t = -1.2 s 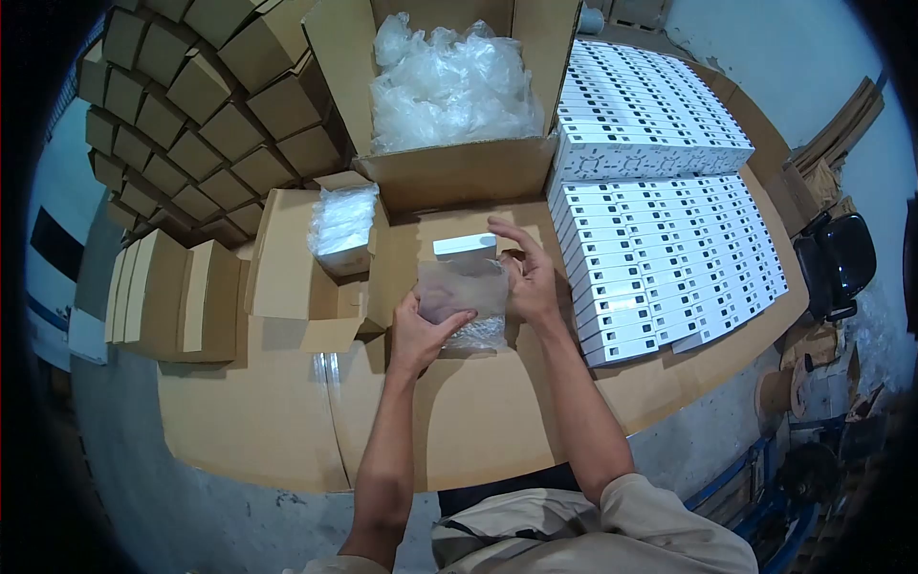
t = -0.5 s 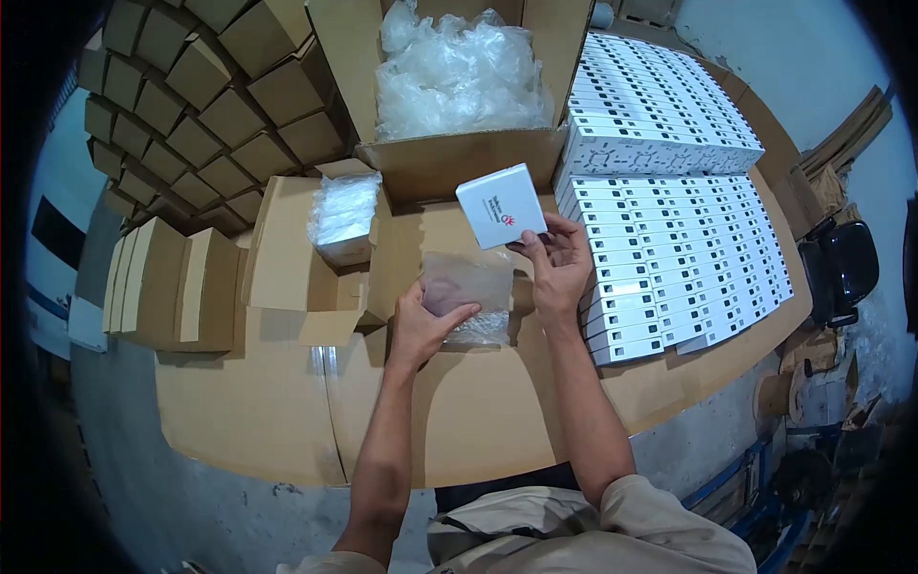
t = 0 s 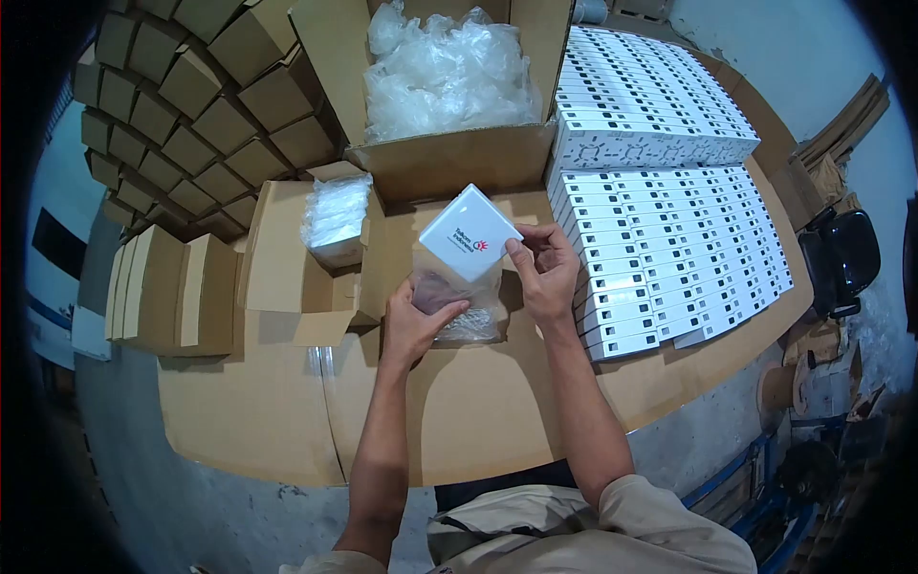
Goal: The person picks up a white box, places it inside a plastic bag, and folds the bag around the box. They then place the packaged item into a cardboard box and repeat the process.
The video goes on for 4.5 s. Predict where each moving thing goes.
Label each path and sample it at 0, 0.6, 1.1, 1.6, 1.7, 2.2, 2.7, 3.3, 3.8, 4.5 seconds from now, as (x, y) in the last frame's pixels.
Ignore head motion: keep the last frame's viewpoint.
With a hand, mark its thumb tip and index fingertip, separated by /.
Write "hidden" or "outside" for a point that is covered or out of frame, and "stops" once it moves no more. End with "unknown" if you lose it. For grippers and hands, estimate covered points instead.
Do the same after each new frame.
small white box with red logo: (470, 234) (469, 255) (474, 261) (458, 256) (457, 255) (460, 271) (462, 290) (466, 282) stops
clear plastic bag: (458, 288) (458, 291) (461, 295) (457, 293) (457, 292) (461, 292) (462, 286) (463, 276) (460, 270) (461, 278)
left hand: (465, 305)/(446, 280) (467, 308)/(448, 280) (459, 293)/(450, 274) (430, 270)/(438, 267) (428, 270)/(438, 267) (414, 267)/(434, 268) (417, 266)/(432, 257) (413, 266)/(439, 259) (428, 262)/(434, 247) (435, 267)/(423, 281)
right hand: (507, 243)/(516, 231) (504, 246)/(509, 238) (504, 246)/(509, 242) (480, 274)/(487, 227) (477, 288)/(485, 230) (479, 278)/(483, 241) (484, 272)/(485, 264) (495, 253)/(500, 234) (481, 271)/(481, 243) (486, 267)/(491, 269)

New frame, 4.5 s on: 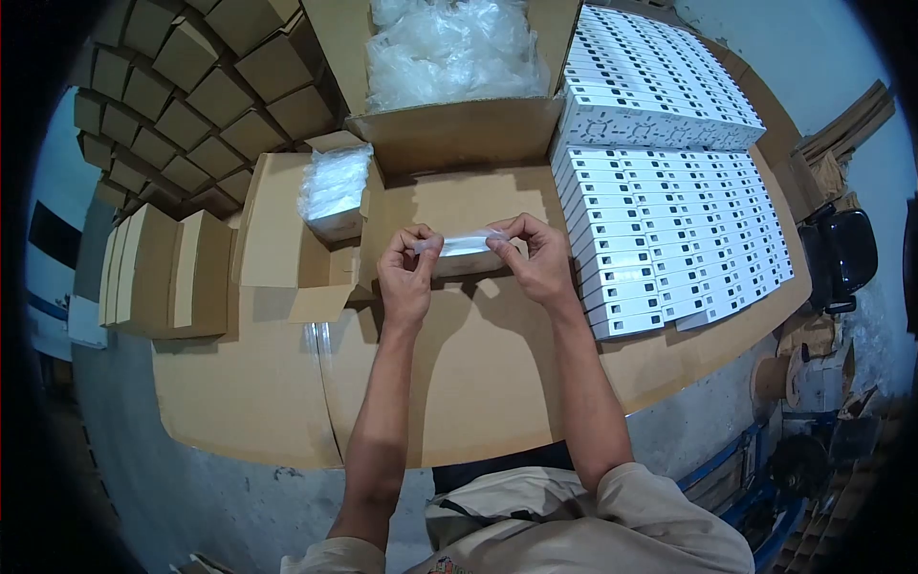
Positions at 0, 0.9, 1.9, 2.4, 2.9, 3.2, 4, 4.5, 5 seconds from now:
small white box with red logo: (466, 254) (464, 254) (473, 251) (469, 256) (463, 255) (462, 253) (353, 182) (321, 204) (318, 216)
clear plastic bag: (465, 251) (463, 248) (471, 250) (468, 256) (463, 255) (461, 253) (350, 180) (317, 203) (317, 214)
left hand: (437, 239)/(425, 254) (433, 232)/(422, 248) (469, 269)/(470, 259) (459, 263)/(449, 242) (459, 258)/(442, 228) (456, 258)/(435, 223) (458, 367)/(432, 321) stops
right hand: (490, 240)/(496, 242) (483, 260)/(473, 239) (481, 259)/(482, 238) (484, 261)/(484, 238) (488, 265)/(479, 238) (489, 261)/(479, 238) (396, 201)/(398, 177) (362, 209)/(352, 190) (355, 216)/(337, 206)

